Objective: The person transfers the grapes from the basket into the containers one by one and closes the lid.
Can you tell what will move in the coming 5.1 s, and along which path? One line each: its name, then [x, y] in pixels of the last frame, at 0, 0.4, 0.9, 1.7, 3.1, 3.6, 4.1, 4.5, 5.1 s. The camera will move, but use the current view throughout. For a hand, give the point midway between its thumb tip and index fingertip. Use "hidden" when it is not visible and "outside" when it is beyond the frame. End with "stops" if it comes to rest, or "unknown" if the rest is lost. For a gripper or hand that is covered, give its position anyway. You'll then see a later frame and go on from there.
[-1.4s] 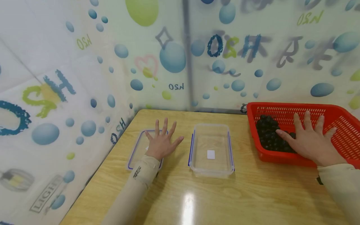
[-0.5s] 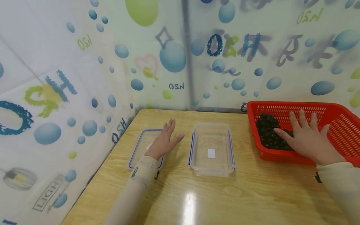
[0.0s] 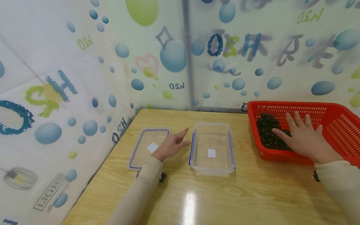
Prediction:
small bunch of dark grapes: [277, 142] [277, 142] [277, 142] hidden [265, 119] [214, 118] [204, 125] [208, 141] [210, 152]
left hand: [186, 134] [189, 137] [192, 139] [192, 140] unknown
right hand: [279, 122] [275, 122] [267, 128] unknown

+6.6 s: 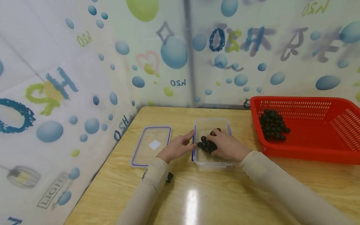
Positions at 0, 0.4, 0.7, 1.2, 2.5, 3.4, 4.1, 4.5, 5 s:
large bunch of dark grapes: [273, 124] [273, 124] [273, 124] [273, 124] [265, 127] [269, 124] [272, 103] [265, 95] [240, 108]
right hand: [206, 147] [206, 148] [214, 131] [262, 110] [260, 127] [268, 123] [283, 102] [277, 95] [247, 109]

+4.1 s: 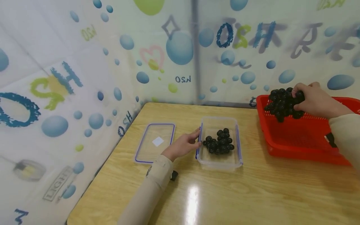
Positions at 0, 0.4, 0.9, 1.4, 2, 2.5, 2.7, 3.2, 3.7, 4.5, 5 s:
large bunch of dark grapes: [283, 104] [277, 95] [247, 110] [222, 143] [216, 145] [215, 145] stops
right hand: [292, 102] [286, 94] [255, 108] [230, 140] [218, 150] [219, 151] [217, 151] [216, 148] [215, 148] [210, 145] [206, 148]

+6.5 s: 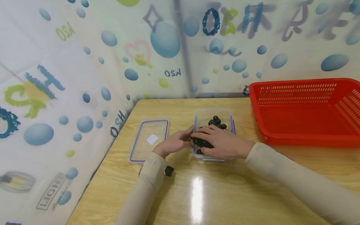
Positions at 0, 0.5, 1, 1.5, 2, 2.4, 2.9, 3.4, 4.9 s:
large bunch of dark grapes: [203, 142] [203, 143] [203, 143] [203, 143] [203, 143] [202, 143] [202, 139] [210, 141] [210, 141]
left hand: [193, 133] [192, 133] [192, 133] [191, 133] [191, 133] [192, 133] [169, 125] [129, 140] [131, 135]
right hand: [193, 142] [196, 143] [194, 143] [196, 145] [196, 144] [195, 143] [191, 139] [157, 135] [160, 137]

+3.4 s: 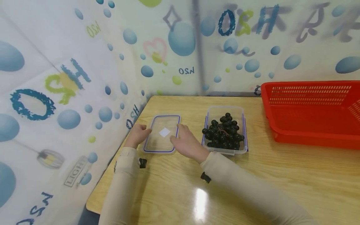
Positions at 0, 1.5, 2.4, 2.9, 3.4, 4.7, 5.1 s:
clear plastic lid with blue rim: [163, 134] [166, 128] [207, 103] [220, 102] [225, 88] [222, 124] [223, 125]
left hand: [144, 132] [146, 127] [182, 103] [194, 103] [198, 96] [202, 118] [203, 117]
right hand: [172, 128] [174, 130] [223, 101] [240, 101] [249, 90] [237, 121] [238, 122]

